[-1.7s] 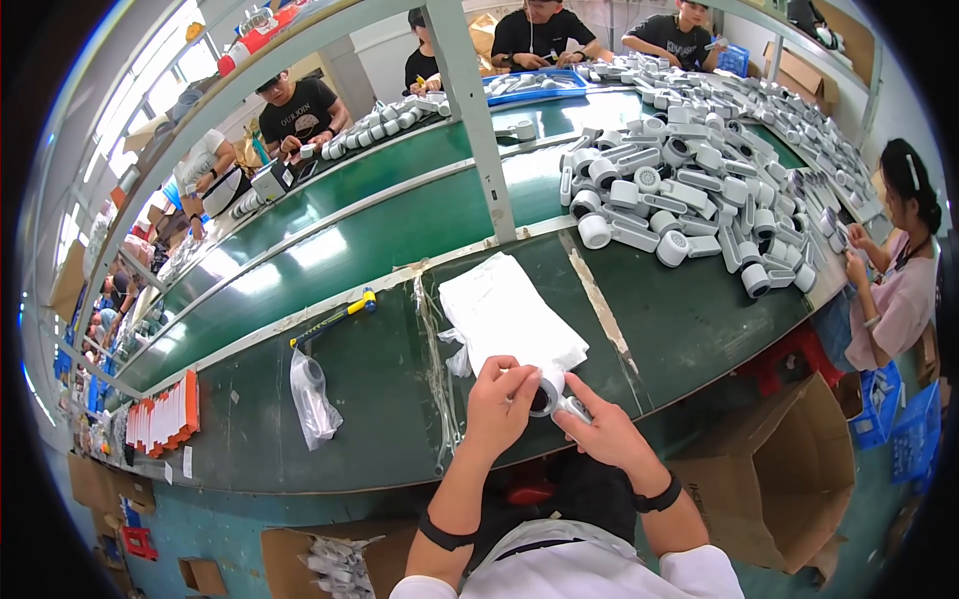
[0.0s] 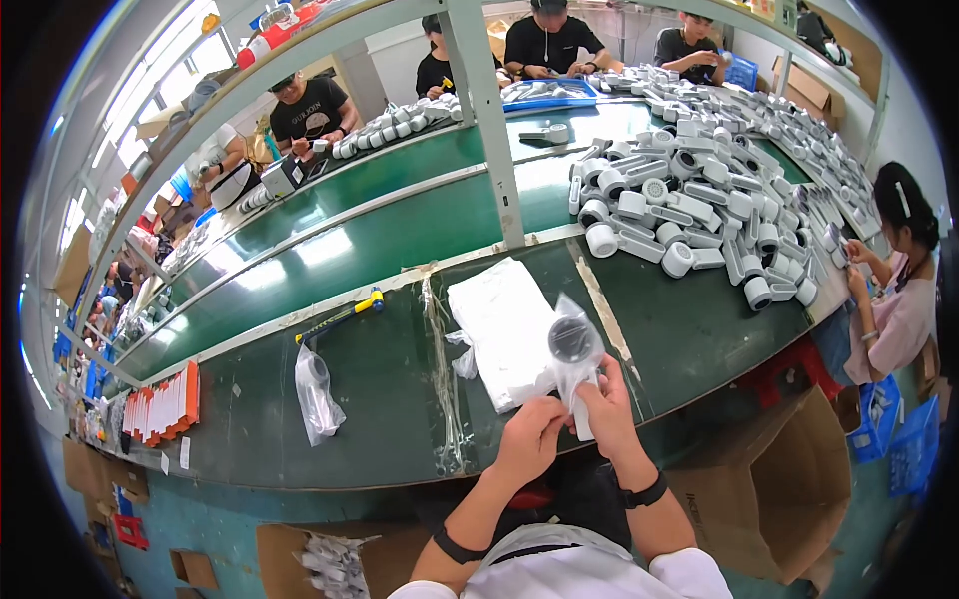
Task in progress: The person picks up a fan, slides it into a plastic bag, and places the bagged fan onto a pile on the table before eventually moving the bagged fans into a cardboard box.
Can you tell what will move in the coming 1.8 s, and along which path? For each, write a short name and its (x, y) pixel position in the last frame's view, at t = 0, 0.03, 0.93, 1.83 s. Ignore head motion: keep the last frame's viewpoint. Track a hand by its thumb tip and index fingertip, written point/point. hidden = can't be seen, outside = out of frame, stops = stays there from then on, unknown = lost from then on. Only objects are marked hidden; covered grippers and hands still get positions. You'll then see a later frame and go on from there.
white handheld fan: (577, 367) (572, 370) (476, 396) (436, 403)
clear plastic bag: (572, 350) (566, 356) (463, 389) (427, 385)
left hand: (557, 412)/(556, 408) (557, 415)/(556, 410) (478, 401)/(498, 391) (424, 404)/(447, 394)
right hand: (578, 383)/(589, 354) (578, 385)/(592, 354) (500, 404)/(504, 379) (506, 446)/(509, 439)

